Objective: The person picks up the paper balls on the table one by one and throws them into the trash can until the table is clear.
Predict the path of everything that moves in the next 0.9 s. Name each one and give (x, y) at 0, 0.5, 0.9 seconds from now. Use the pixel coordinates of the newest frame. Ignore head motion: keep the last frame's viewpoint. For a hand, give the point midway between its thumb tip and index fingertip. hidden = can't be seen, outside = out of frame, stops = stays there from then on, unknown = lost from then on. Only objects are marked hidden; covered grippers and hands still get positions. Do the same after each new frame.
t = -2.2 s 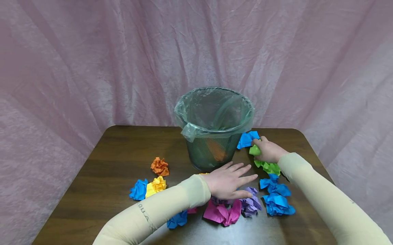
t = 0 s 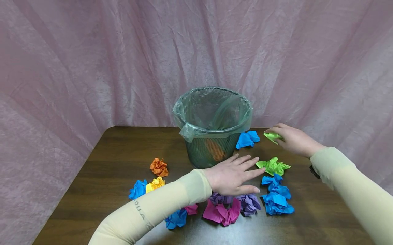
green paper ball: (272, 137) (279, 129) (283, 120)
left hand: (259, 179) (269, 181) (274, 172)
right hand: (267, 137) (273, 129) (276, 120)

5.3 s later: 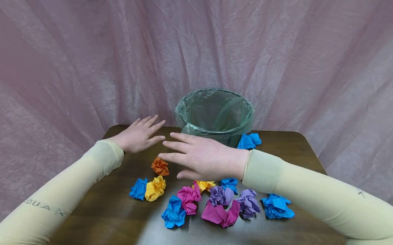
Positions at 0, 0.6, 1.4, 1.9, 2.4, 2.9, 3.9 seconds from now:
orange paper ball: (160, 166) (160, 166) (166, 166) (166, 165) (164, 164) (162, 162) (153, 148)
right hand: (168, 166) (174, 188) (178, 192) (178, 192) unknown

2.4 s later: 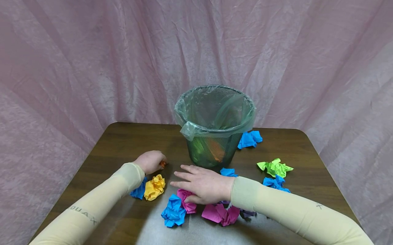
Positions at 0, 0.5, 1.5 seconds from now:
orange paper ball: (163, 163) (161, 162) (151, 147)
left hand: (163, 166) (162, 164) (153, 148)

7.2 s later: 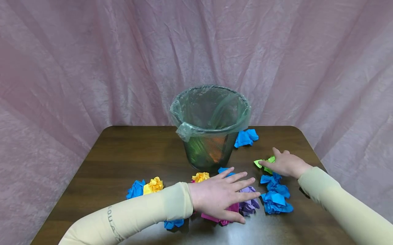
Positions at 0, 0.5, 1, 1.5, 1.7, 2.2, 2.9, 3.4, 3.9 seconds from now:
green paper ball: (266, 164) (264, 163) (265, 161) (266, 162) (266, 162) (267, 162) (272, 158) (283, 141) (290, 123)
right hand: (265, 155) (265, 160) (267, 161) (267, 159) (268, 159) (269, 161) (270, 156) (279, 140) (286, 122)

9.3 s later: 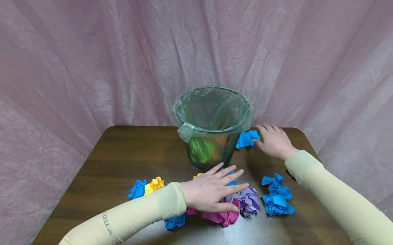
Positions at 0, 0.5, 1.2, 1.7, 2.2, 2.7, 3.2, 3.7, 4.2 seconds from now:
blue paper ball: (247, 139) (247, 139) (245, 139) (250, 143) (250, 147) (251, 153) (255, 155) (263, 149) (273, 141)
right hand: (252, 134) (242, 139) (237, 141) (239, 145) (243, 150) (250, 154) (254, 156) (262, 150) (271, 143)

